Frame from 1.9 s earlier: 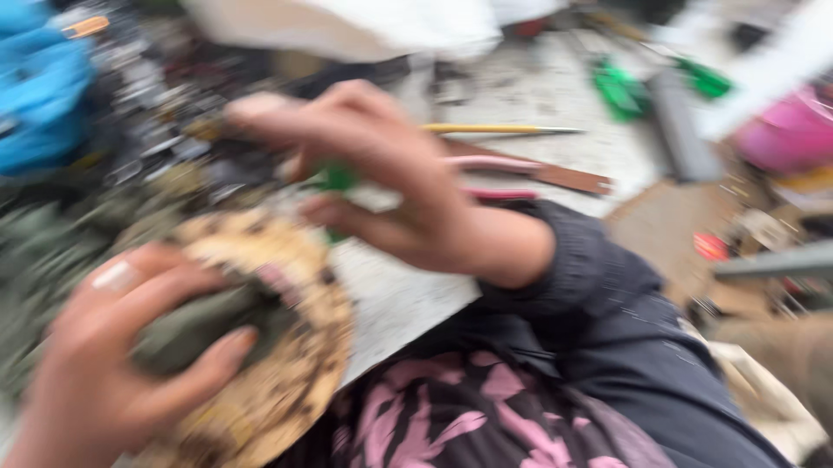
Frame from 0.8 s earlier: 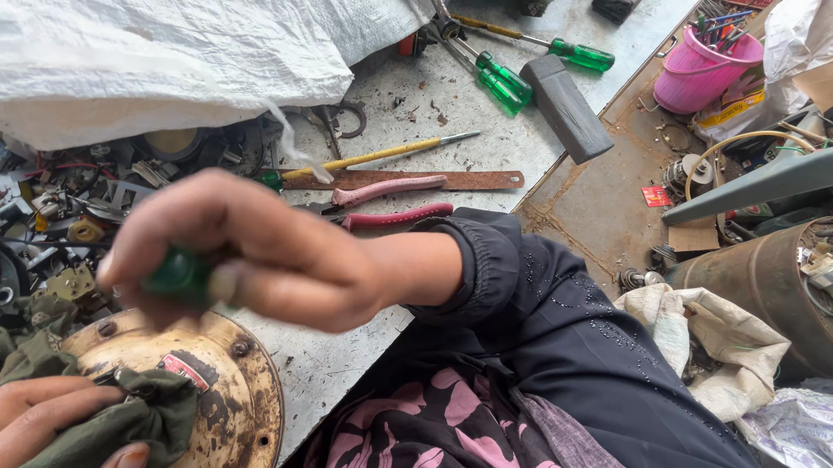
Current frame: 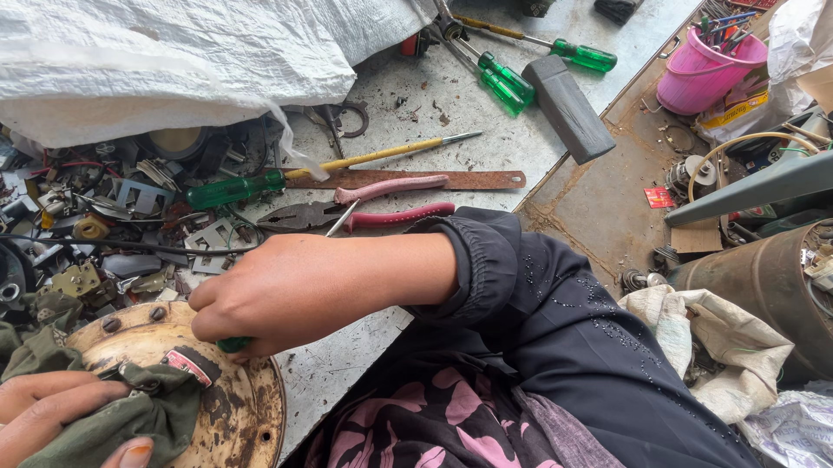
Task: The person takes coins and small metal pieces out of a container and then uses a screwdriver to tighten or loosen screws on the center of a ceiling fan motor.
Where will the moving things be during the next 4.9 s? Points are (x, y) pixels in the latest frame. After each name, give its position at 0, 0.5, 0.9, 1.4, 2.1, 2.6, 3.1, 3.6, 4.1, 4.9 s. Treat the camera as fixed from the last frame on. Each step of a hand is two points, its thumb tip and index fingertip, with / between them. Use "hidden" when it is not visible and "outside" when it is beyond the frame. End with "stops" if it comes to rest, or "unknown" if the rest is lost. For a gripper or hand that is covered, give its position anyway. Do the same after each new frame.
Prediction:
green-handled screwdriver: (237, 343) (242, 339) (237, 340) (239, 337) (221, 299) (263, 340) (255, 331) (290, 401) (242, 350) hidden
round cream fan motor housing: (167, 406) (168, 400) (170, 401) (170, 399) (175, 398) (174, 398) (173, 398) (163, 398) (161, 401) (156, 421)
olive green cloth: (133, 416) (135, 410) (136, 411) (136, 411) (141, 408) (140, 409) (138, 408) (131, 410) (130, 411) (113, 421)
right hand: (249, 366)/(229, 333) (254, 357)/(229, 329) (253, 363)/(225, 335) (246, 354)/(228, 328) (229, 321)/(218, 291) (271, 356)/(257, 338) (274, 337)/(244, 334) (303, 408)/(284, 400) (251, 369)/(228, 338) (213, 245)/(160, 224)

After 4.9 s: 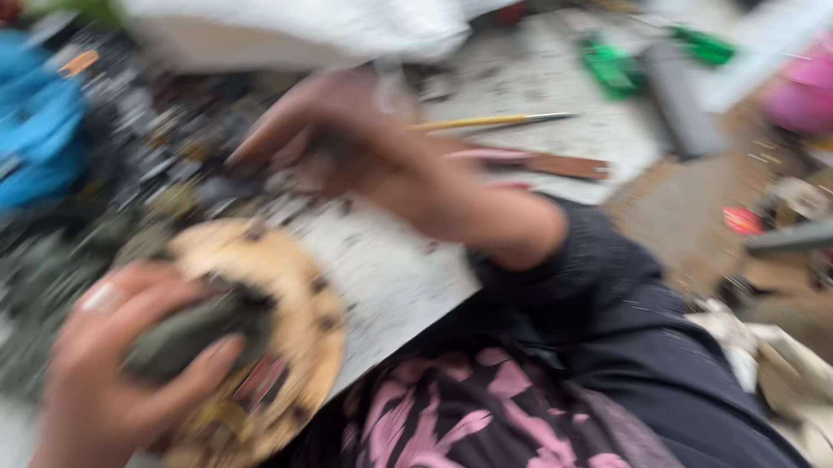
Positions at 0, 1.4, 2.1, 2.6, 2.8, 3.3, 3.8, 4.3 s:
green-handled screwdriver: hidden (285, 323) (343, 249) (313, 256) (302, 258) (272, 265) (272, 289) (285, 244)
round cream fan motor housing: (232, 341) (226, 349) (225, 349) (237, 342) (245, 328) (250, 327) (254, 327) (257, 315)
olive green cloth: (198, 333) (221, 325) (212, 324) (224, 318) (194, 336) (187, 329) (182, 324) (199, 318)
small rusty screw: (325, 321) (326, 320) (317, 320) (335, 306) hidden hidden hidden hidden
left hand: (226, 348)/(202, 301) (258, 341)/(220, 293) (248, 334)/(217, 294) (255, 329)/(217, 289) (255, 332)/(219, 289) unknown
right hand: (318, 182)/(279, 154) (347, 281)/(328, 274) (346, 203)/(335, 264) (328, 238)/(340, 269) (264, 332)/(263, 350) (294, 298)/(262, 260) (294, 323)/(240, 252) (280, 283)/(235, 212)

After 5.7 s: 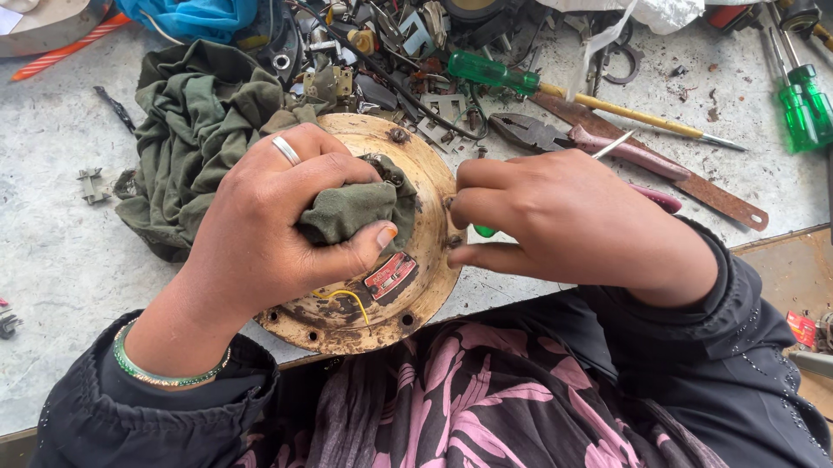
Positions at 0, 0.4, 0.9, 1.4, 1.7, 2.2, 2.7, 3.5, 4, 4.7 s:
green-handled screwdriver: (487, 229) (483, 242) (486, 234) (602, 153) (604, 154) (588, 157) (583, 171) (466, 195) (555, 102) (566, 122)
round cream fan motor housing: (349, 237) (345, 237) (347, 234) (360, 219) (351, 217) (349, 219) (345, 222) (355, 234) (351, 234) (368, 237)
olive green cloth: (357, 208) (353, 208) (353, 205) (324, 207) (318, 201) (316, 204) (312, 205) (328, 208) (326, 208) (369, 204)
left hand: (384, 237)/(366, 185) (387, 236)/(367, 186) (387, 234)/(367, 184) (353, 225)/(346, 175) (339, 226)/(329, 175) (338, 230)/(329, 180) (334, 230)/(326, 178) (350, 231)/(340, 183) (347, 231)/(337, 182) (396, 229)/(377, 178)
right hand: (465, 257)/(473, 224) (475, 257)/(458, 226) (468, 258)/(466, 223) (475, 254)/(467, 229) (472, 256)/(471, 231) (460, 258)/(452, 225) (467, 278)/(454, 241) (445, 212)/(454, 184) (508, 122)/(513, 87) (579, 91)/(618, 54)

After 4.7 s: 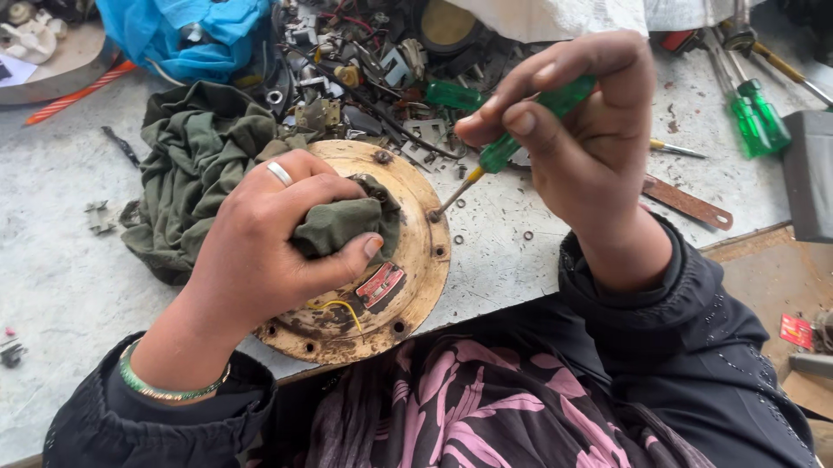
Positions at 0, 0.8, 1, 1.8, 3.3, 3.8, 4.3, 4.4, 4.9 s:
green-handled screwdriver: (514, 138) (484, 135) (488, 141) (471, 158) (477, 187) (443, 212) (447, 204) (443, 212) (445, 200)
olive green cloth: (345, 222) (308, 230) (307, 231) (308, 228) (340, 223) (335, 226) (335, 226) (333, 226) (327, 227)
small rusty screw: (433, 216) (460, 216) (465, 218) (471, 217) (428, 216) stops
left hand: (371, 245)/(351, 198) (329, 247)/(319, 203) (330, 248)/(320, 205) (330, 246)/(321, 205) (369, 246)/(349, 203) (362, 248)/(341, 206) (364, 249)/(344, 207) (363, 250)/(345, 208) (351, 248)/(334, 200)
right hand: (523, 110)/(551, 77) (452, 163)/(468, 84) (450, 165)/(478, 71) (444, 172)/(437, 89) (449, 218)/(444, 179) (434, 230)/(424, 208) (436, 228)/(426, 205) (435, 235)/(423, 207) (434, 221)/(439, 197)

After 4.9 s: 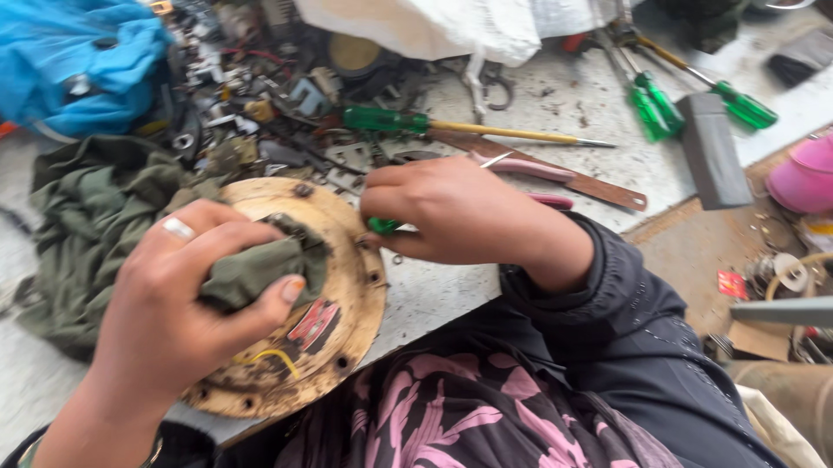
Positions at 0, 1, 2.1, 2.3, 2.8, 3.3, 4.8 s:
green-handled screwdriver: (384, 224) (377, 238) (393, 227) (405, 178) (417, 221) (453, 146) (481, 294)
round cream fan motor housing: (276, 299) (276, 297) (266, 303) (271, 297) (279, 295) (269, 305) (305, 291)
olive green cloth: (263, 268) (264, 269) (267, 272) (272, 265) (274, 265) (271, 268) (300, 249)
left hand: (291, 286)/(267, 239) (292, 286)/(269, 240) (306, 293)/(271, 246) (313, 290)/(269, 239) (327, 306)/(264, 230) (312, 296)/(275, 238) (320, 256)/(307, 233)
right hand: (375, 245)/(377, 222) (379, 257)/(365, 231) (375, 237)/(368, 220) (380, 199)/(377, 179) (392, 252)/(376, 217) (470, 143)/(433, 124) (477, 315)/(447, 310)

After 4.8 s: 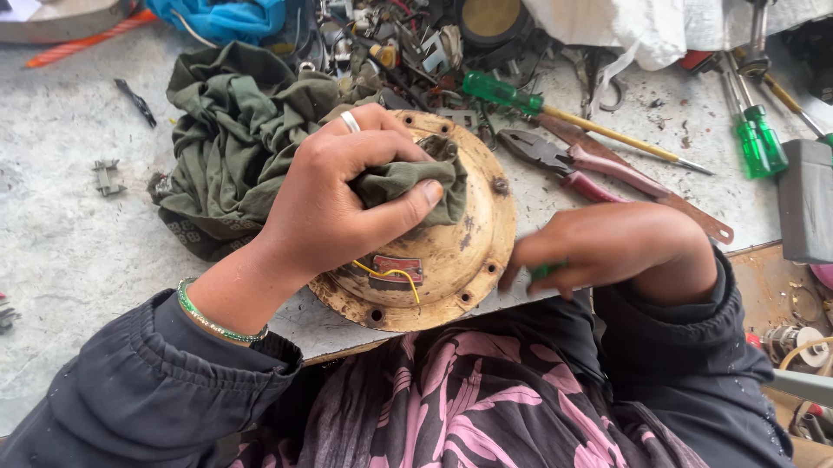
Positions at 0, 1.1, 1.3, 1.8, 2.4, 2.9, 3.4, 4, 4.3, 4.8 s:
green-handled screwdriver: (547, 270) (576, 161) (581, 142) (573, 146) (545, 141) (612, 84) (562, 63) (586, 110) (587, 101) (562, 72)
round cream fan motor housing: (406, 224) (422, 228) (424, 231) (411, 233) (405, 216) (406, 215) (412, 229) (416, 216) (414, 217) (407, 219)
olive green cloth: (410, 182) (423, 183) (428, 182) (422, 189) (419, 181) (420, 182) (417, 204) (429, 192) (426, 190) (406, 191)
small rusty screw: (500, 186) (500, 186) (500, 186) (500, 186) (494, 177) (499, 173) (509, 205) (508, 182) (506, 179) (495, 172)
left hand: (429, 192)/(418, 168) (435, 198)/(427, 161) (442, 203)/(434, 161) (434, 209)/(428, 163) (432, 211)/(433, 158) (424, 208)/(427, 156) (408, 224)/(422, 173) (425, 214)/(431, 162) (424, 212)/(428, 163) (402, 208)/(405, 157)
right hand: (539, 289)/(507, 280) (554, 164)/(535, 151) (558, 146)/(553, 127) outside/(657, 79) (721, 27)/(628, 117) (661, 22)/(591, 104) outside/(554, 4) (591, 106)/(607, 39) (597, 90)/(615, 23) (557, 98)/outside

